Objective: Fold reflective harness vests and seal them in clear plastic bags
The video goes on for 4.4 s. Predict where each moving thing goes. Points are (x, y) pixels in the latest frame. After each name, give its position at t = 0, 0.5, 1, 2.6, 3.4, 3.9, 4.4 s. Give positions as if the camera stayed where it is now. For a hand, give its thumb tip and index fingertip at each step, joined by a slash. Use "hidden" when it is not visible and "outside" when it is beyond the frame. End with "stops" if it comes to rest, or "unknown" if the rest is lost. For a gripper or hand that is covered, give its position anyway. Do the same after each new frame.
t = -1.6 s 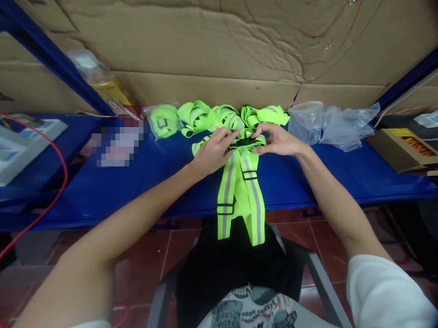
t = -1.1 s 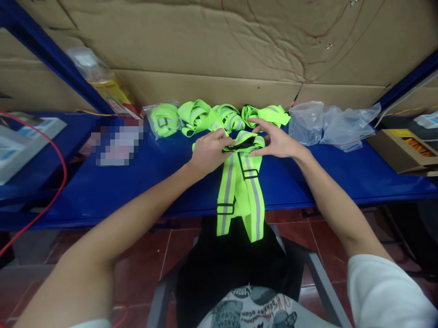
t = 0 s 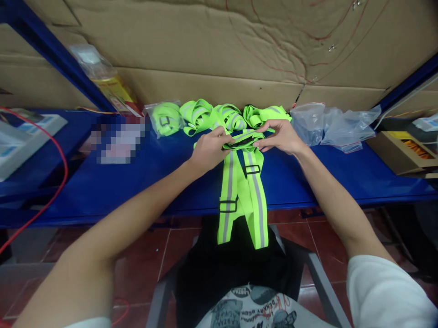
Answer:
neon green reflective harness vest: (242, 171) (241, 173) (241, 172) (235, 166) (238, 158) (240, 155) (240, 154)
left hand: (227, 146)/(233, 144) (225, 149)/(232, 146) (233, 146)/(232, 149) (230, 155)/(231, 148) (232, 156)/(232, 135) (237, 146)/(235, 138) (234, 158)/(230, 145)
right hand: (253, 147)/(258, 134) (254, 151)/(261, 140) (254, 150)/(259, 138) (252, 158)/(253, 147) (253, 153)/(243, 133) (247, 158)/(239, 135) (249, 161)/(248, 148)

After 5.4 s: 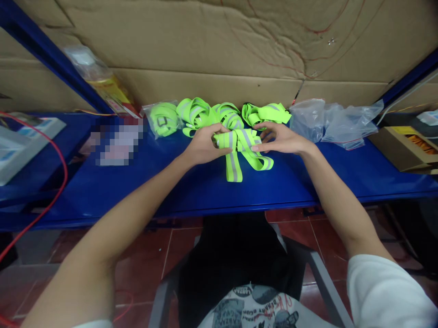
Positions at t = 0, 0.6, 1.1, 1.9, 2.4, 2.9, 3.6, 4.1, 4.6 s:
neon green reflective harness vest: (240, 146) (240, 146) (241, 148) (245, 149) (245, 145) (245, 144) (242, 126) (224, 134) (222, 142)
left hand: (233, 151)/(228, 138) (231, 148)/(222, 137) (228, 148)/(230, 139) (236, 157)/(240, 146) (234, 154)/(239, 135) unknown
right hand: (252, 153)/(252, 131) (251, 166)/(258, 161) (252, 140)/(272, 140) (252, 162)/(251, 137) (250, 150)/(251, 137) (250, 153)/(255, 136) (245, 138)/(246, 121) (231, 153)/(228, 132) (221, 164)/(228, 146)

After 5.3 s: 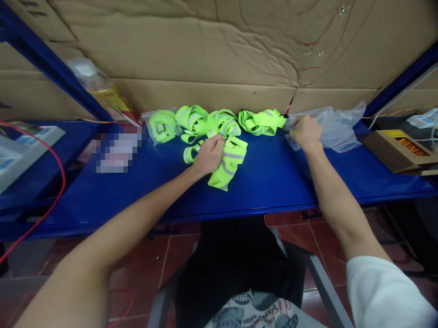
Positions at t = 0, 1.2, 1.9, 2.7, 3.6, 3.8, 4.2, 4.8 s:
neon green reflective harness vest: (226, 160) (220, 169) (219, 167) (221, 166) (224, 166) (225, 163) (232, 156) (234, 153)
clear plastic zip bag: (300, 131) (264, 149) (261, 153) (256, 158) (258, 162) (259, 160) (265, 157) (265, 154)
left hand: (221, 139)/(219, 148) (229, 150)/(220, 158) (224, 145)/(217, 151) (225, 143)/(216, 156) (230, 142)/(223, 154) (231, 141)/(225, 154) (234, 159)/(240, 143) (238, 156)/(233, 136)
right hand: (295, 131)/(293, 126) (243, 149)/(242, 152) (242, 161)/(233, 148) (246, 173)/(232, 149) (230, 181)/(228, 152) (232, 176)/(228, 148) (238, 177)/(233, 140) (241, 174)/(232, 132)

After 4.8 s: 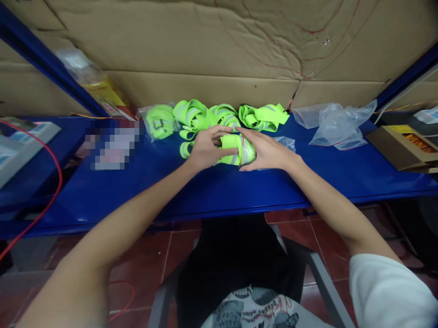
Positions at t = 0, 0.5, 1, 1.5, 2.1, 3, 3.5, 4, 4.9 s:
neon green reflective harness vest: (234, 149) (236, 147) (237, 145) (237, 142) (240, 149) (268, 144) (260, 142) (249, 136) (238, 158)
clear plastic zip bag: (267, 151) (267, 153) (267, 149) (266, 147) (269, 146) (266, 144) (266, 134) (249, 129) (239, 153)
left hand: (238, 153)/(234, 132) (239, 149)/(233, 134) (242, 146)/(231, 131) (244, 148)/(231, 129) (246, 150)/(243, 145) (239, 151)/(228, 140) (253, 166)/(247, 134) (248, 147)/(246, 131) (233, 132)/(230, 140)
right hand: (241, 171)/(233, 128) (238, 170)/(234, 126) (236, 161)/(234, 123) (237, 155)/(234, 123) (228, 159)/(226, 123) (231, 156)/(211, 144) (255, 124)/(278, 101) (261, 113)/(269, 85) (240, 127)/(242, 129)

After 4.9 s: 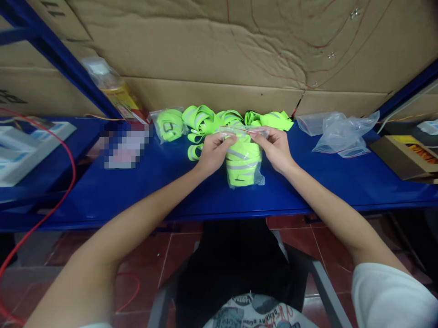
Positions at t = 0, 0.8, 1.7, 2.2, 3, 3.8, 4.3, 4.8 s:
neon green reflective harness vest: (243, 162) (236, 163) (239, 160) (240, 165) (245, 170) (247, 175) stops
clear plastic zip bag: (244, 158) (238, 159) (240, 156) (242, 160) (247, 168) (249, 173) (252, 175) (250, 171)
left hand: (239, 137)/(235, 145) (233, 132)/(232, 137) (230, 127)/(222, 135) (236, 133)/(230, 134) (243, 142)/(235, 144) (246, 144)/(239, 146) (246, 142)/(241, 149) (241, 135)/(238, 149)
right hand: (247, 133)/(248, 134) (253, 127)/(253, 133) (255, 126)/(253, 131) (250, 132)/(249, 133) (244, 140)/(246, 139) (241, 145)/(244, 145) (243, 148)/(247, 148) (249, 145)/(250, 144)

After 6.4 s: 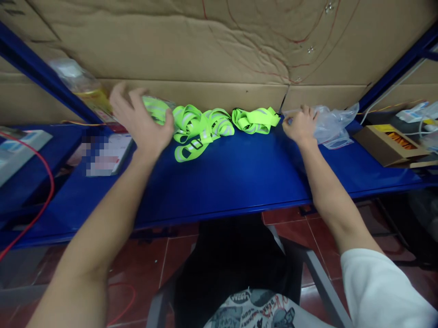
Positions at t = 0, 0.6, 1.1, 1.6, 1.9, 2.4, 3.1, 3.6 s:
neon green reflective harness vest: (255, 120) (255, 120) (250, 121) (233, 130) (221, 132) (220, 143) (243, 154) (240, 162)
left hand: (174, 118)/(148, 93) (197, 126)/(193, 127) (203, 132)/(200, 138) (229, 154)/(218, 114) (224, 143)/(209, 112) (213, 127)/(208, 133) (218, 145)/(224, 158) (222, 161)/(217, 177)

